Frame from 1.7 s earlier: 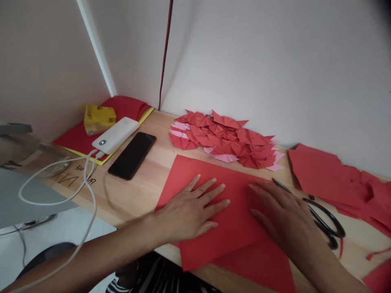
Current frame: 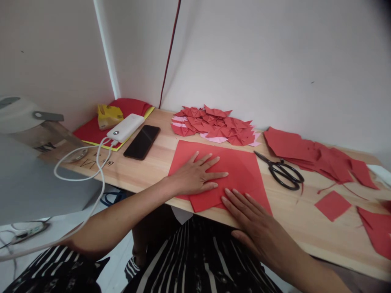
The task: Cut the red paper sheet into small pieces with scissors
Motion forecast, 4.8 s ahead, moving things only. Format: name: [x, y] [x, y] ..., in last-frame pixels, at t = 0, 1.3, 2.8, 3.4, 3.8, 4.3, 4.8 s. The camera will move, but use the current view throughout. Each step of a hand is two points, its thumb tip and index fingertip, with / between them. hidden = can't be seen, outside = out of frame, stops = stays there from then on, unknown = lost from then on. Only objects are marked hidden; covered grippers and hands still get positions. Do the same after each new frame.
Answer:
folded red paper sheet: [215, 181] [218, 182] [233, 146] [229, 147] [228, 147] [228, 148] [232, 156]
right hand: [232, 227]/[222, 199] [234, 196]/[221, 191] [252, 144]/[247, 149] [248, 145]/[244, 152] [249, 145]/[247, 154] [248, 147]/[246, 156] [257, 138]/[247, 144]

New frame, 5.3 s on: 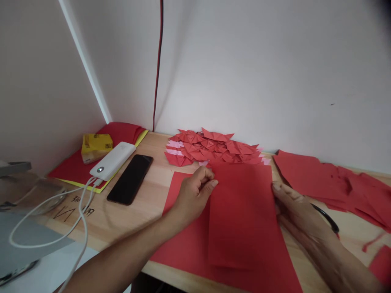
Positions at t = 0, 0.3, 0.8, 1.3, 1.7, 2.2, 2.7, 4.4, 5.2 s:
folded red paper sheet: [241, 214] [240, 215] [250, 226] [250, 230] [253, 235] [245, 234] [249, 236] [243, 209] [231, 192]
left hand: [216, 181]/[210, 186] [213, 180]/[209, 183] [220, 187]/[217, 190] [222, 188]/[220, 187] [225, 191]/[235, 187] [221, 188]/[232, 185] [221, 186]/[231, 184] [221, 187]/[227, 183] [210, 176]/[216, 171]
right hand: [270, 182]/[272, 196] [271, 186]/[274, 196] [287, 179]/[282, 184] [280, 183]/[284, 195] [278, 184]/[286, 197] [273, 191]/[265, 187] [275, 183]/[283, 198] unknown

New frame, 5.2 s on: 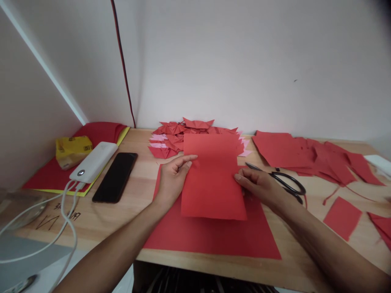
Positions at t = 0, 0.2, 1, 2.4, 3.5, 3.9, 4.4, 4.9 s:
folded red paper sheet: [213, 175] [210, 171] [201, 163] [177, 146] [171, 144] [176, 144] stops
black-handled scissors: [278, 178] [278, 178] [278, 178] [266, 187] [224, 185] [222, 180] [227, 179] [227, 180]
left hand: [191, 163]/[197, 158] [189, 161]/[194, 155] [181, 156]/[184, 150] [156, 147]/[155, 142] [150, 145]/[149, 140] [156, 146]/[155, 140] stops
right hand: [233, 175]/[247, 188] [233, 176]/[245, 190] [230, 182]/[243, 194] [264, 181]/[249, 197] [244, 172]/[213, 204] [246, 169]/[208, 195] [244, 162]/[209, 195] [236, 167]/[218, 199]

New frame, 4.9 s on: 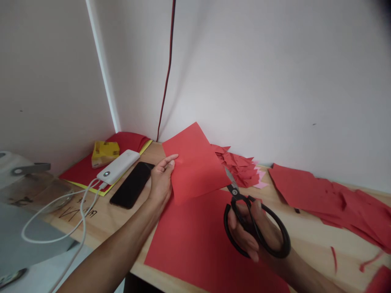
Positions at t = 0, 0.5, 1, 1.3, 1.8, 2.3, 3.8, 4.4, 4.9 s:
folded red paper sheet: [194, 163] [195, 165] [201, 168] [201, 168] [203, 170] [202, 169] [207, 170] stops
black-handled scissors: [245, 209] [244, 209] [248, 206] [248, 208] [248, 207] [253, 204] [258, 203] [256, 197] [252, 193]
left hand: [177, 161]/[176, 156] [178, 161]/[177, 156] [181, 164]/[183, 159] [181, 164]/[182, 159] [184, 165]/[185, 160] [181, 165]/[183, 159] [184, 165]/[186, 160] [186, 166]/[187, 161] [188, 169]/[189, 164]
right hand: [252, 198]/[231, 228] [251, 199]/[227, 223] [255, 197]/[232, 222] [250, 197]/[233, 222] [259, 196]/[226, 219] [257, 193]/[235, 222] [265, 191]/[232, 213] [263, 187]/[233, 210] [260, 178]/[228, 201]

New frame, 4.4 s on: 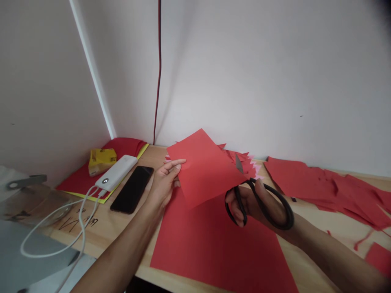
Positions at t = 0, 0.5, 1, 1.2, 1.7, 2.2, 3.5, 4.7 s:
folded red paper sheet: [204, 168] [204, 170] [205, 172] [206, 171] [206, 168] [206, 169] [209, 171] [216, 178]
black-handled scissors: [250, 189] [248, 186] [253, 188] [258, 187] [258, 189] [262, 187] [263, 188] [265, 189]
left hand: [184, 166]/[185, 161] [186, 168]/[186, 164] [186, 168]/[187, 165] [186, 169]/[188, 166] [185, 169]/[187, 166] [187, 169]/[188, 166] [187, 170]/[189, 167] [192, 174]/[195, 171]
right hand: [257, 179]/[231, 204] [255, 171]/[227, 196] [260, 170]/[238, 208] [264, 168]/[237, 205] [267, 171]/[238, 207] [270, 174]/[245, 209] [262, 177]/[243, 205] [263, 177]/[269, 222]

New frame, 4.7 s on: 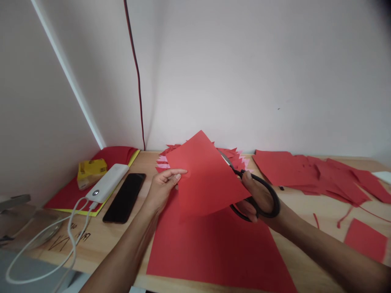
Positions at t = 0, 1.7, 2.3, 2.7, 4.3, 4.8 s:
folded red paper sheet: [205, 177] [206, 180] [209, 182] [210, 183] [211, 185] [212, 187]
left hand: [182, 175]/[185, 172] [184, 177]/[185, 168] [184, 180]/[185, 168] [185, 180]/[185, 168] [186, 180]/[187, 170] [188, 181]/[188, 168]
right hand: [243, 170]/[254, 213] [250, 172]/[243, 221] [248, 170]/[233, 208] [250, 170]/[243, 213] [251, 171]/[257, 214] [250, 170]/[223, 190]

